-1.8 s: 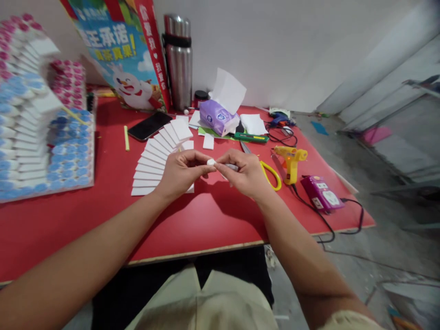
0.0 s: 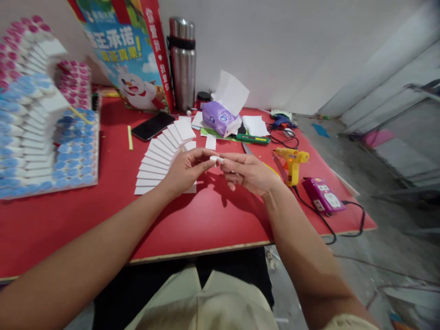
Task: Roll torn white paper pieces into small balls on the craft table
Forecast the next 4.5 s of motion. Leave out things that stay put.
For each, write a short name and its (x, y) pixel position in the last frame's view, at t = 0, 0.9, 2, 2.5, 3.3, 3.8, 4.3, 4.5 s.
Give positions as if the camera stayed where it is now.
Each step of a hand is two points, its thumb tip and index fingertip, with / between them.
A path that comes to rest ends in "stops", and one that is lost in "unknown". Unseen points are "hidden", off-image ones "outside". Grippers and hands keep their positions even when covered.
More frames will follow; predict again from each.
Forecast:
left hand: (219, 161)/(220, 157) (220, 163)/(215, 158) (218, 163)/(221, 157) (219, 164)/(218, 160) (217, 163)/(219, 159) (217, 162)/(217, 159) (222, 168)/(213, 161) (221, 166)/(212, 162)
right hand: (222, 162)/(212, 159) (218, 161)/(215, 165) (220, 161)/(215, 164) (221, 161)/(216, 164) (222, 152)/(221, 164) (218, 159)/(224, 170) (216, 165)/(217, 171) (214, 165)/(215, 171)

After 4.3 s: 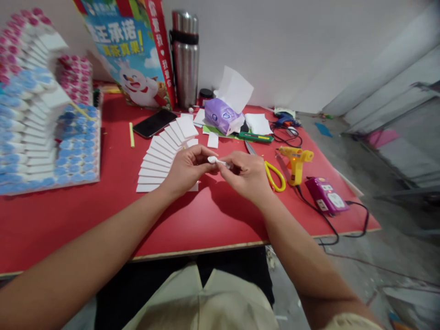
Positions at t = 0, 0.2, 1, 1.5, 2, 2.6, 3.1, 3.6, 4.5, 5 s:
left hand: (225, 166)/(216, 159) (224, 164)/(215, 160) (223, 164)/(223, 158) (222, 164)/(223, 158) (222, 167)/(225, 160) (221, 162)/(221, 158) (223, 166)/(221, 158) (226, 167)/(220, 162) (225, 167)/(221, 165) (221, 166)/(223, 166)
right hand: (219, 163)/(219, 170) (217, 163)/(218, 170) (221, 161)/(220, 165) (234, 140)/(220, 156) (225, 156)/(224, 167) (220, 156)/(226, 166) (225, 165)/(222, 170) (221, 167)/(221, 168) (220, 164)/(223, 173) (244, 154)/(246, 164)

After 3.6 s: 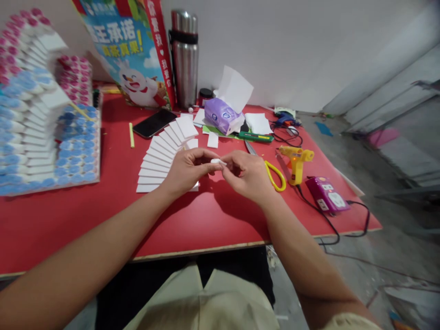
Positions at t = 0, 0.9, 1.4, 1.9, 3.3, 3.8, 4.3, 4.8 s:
small twisted white tissue piece: (217, 162) (218, 162) (220, 162) (223, 163) (209, 153) stops
yellow hot glue gun: (297, 159) (297, 159) (297, 159) hidden (248, 161) stops
left hand: (226, 167)/(220, 162) (225, 167)/(221, 165) (221, 165)/(223, 166) (222, 166)/(224, 166) (212, 152)/(207, 153) stops
right hand: (221, 166)/(221, 168) (220, 164)/(223, 173) (245, 153)/(246, 164) unknown

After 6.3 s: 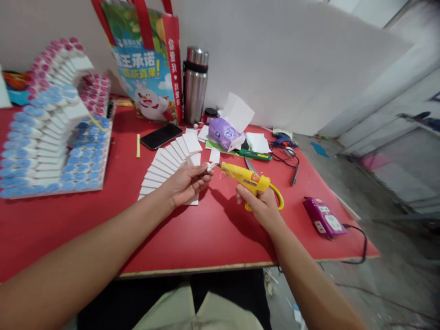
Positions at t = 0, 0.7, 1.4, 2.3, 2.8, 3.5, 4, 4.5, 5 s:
small twisted white tissue piece: (210, 167) (210, 167) (210, 167) (218, 172) (223, 178) stops
yellow hot glue gun: (250, 180) (251, 180) (249, 180) (298, 177) (292, 178) stops
left hand: (207, 166)/(209, 168) (207, 167)/(211, 166) (208, 168)/(210, 167) (218, 173)/(214, 176) (226, 179)/(222, 180) (227, 181)/(222, 181) stops
right hand: (238, 186)/(239, 199) (238, 186)/(239, 200) (237, 186)/(239, 199) (282, 177)/(283, 183) (280, 180)/(286, 187) (280, 194)/(278, 180) (232, 187)/(232, 177) (230, 188)/(231, 180) (230, 191)/(229, 183)

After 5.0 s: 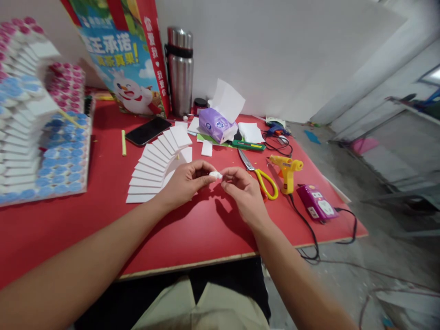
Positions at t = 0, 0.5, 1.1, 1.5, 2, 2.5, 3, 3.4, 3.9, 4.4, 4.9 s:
small twisted white tissue piece: (215, 175) (214, 176) (212, 175) (211, 173) (210, 171) (208, 168) (211, 169) (212, 173) (213, 177) stops
left hand: (220, 176)/(216, 176) (219, 178)/(213, 177) (219, 177)/(212, 176) (219, 176)/(209, 175) (219, 175)/(213, 171) (218, 170)/(210, 169) (214, 167)/(211, 171) (217, 171)/(212, 173) (220, 175)/(213, 176) (221, 182)/(213, 177) (222, 183)/(217, 178)
right hand: (223, 185)/(222, 175) (226, 186)/(219, 177) (226, 187)/(216, 176) (224, 188)/(213, 173) (222, 189)/(210, 170) (220, 190)/(208, 166) (231, 184)/(226, 161) (224, 188)/(213, 168) (228, 189)/(213, 173) (231, 184)/(219, 176) (229, 176)/(232, 183)

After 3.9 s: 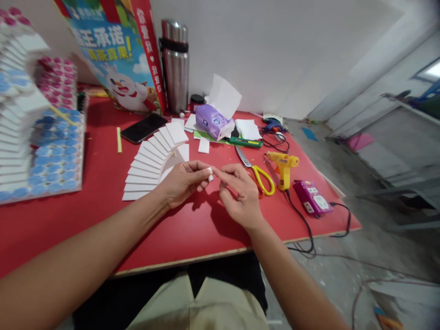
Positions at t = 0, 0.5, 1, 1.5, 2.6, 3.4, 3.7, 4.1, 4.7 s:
small twisted white tissue piece: (210, 173) (210, 173) (211, 174) (214, 174) (220, 185) (213, 175) (213, 176) (211, 172) (220, 157)
left hand: (216, 171)/(210, 173) (217, 178)/(210, 174) (218, 179)/(213, 174) (219, 179)/(217, 171) (221, 186)/(218, 187) (215, 172)/(216, 176) (215, 173)/(213, 178) (215, 170)/(211, 170) (219, 159)/(214, 154)
right hand: (225, 185)/(210, 169) (228, 180)/(215, 172) (225, 172)/(228, 179) (234, 166)/(234, 183) (219, 177)/(226, 177) (220, 172)/(222, 179) (218, 174)/(222, 181) (242, 163)/(244, 187) (254, 183)/(256, 172)

